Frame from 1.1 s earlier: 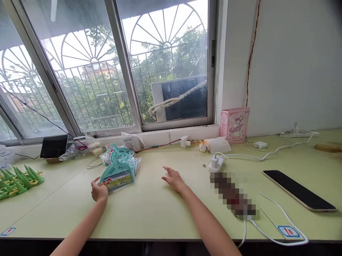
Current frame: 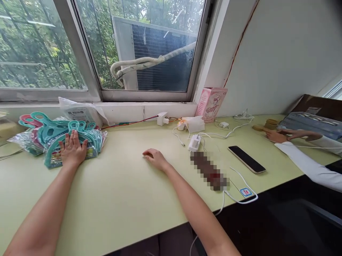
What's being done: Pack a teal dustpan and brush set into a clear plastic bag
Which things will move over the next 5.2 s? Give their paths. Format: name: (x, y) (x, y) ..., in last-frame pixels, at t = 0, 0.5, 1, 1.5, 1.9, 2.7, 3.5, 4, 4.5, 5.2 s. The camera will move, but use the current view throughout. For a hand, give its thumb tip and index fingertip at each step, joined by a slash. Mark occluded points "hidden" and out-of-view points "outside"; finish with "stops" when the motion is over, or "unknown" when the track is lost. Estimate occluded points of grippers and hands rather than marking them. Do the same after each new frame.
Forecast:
teal dustpan and brush set in clear bag: (68, 149) (69, 145) (68, 146) (72, 153) (72, 153) (72, 153) (72, 153) (72, 153) (75, 150) (81, 145)
left hand: (87, 140)/(76, 131) (87, 138)/(78, 130) (85, 139)/(77, 130) (85, 137)/(75, 126) (151, 147)/(157, 140) (151, 148)/(154, 149) (150, 148)/(153, 149) (145, 146)/(150, 145) (55, 159)/(49, 161) (51, 155)/(48, 155)
right hand: (146, 156)/(142, 155) (150, 156)/(146, 157) (148, 155)/(145, 156) (150, 154)/(146, 155) (155, 150)/(150, 152) (152, 153)/(148, 153) (152, 154)/(149, 153) (153, 152)/(148, 152) (152, 154)/(147, 158) (151, 154)/(147, 158)

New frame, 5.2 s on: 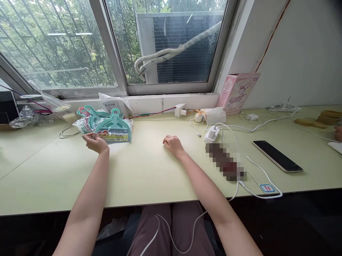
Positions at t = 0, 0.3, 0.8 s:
teal dustpan and brush set in clear bag: (114, 129) (132, 126) (155, 142)
left hand: (96, 135)/(94, 135) (116, 132)/(114, 131) (142, 133)/(138, 133)
right hand: (167, 141)/(163, 145) (167, 139)/(161, 137) (157, 145)/(157, 138)

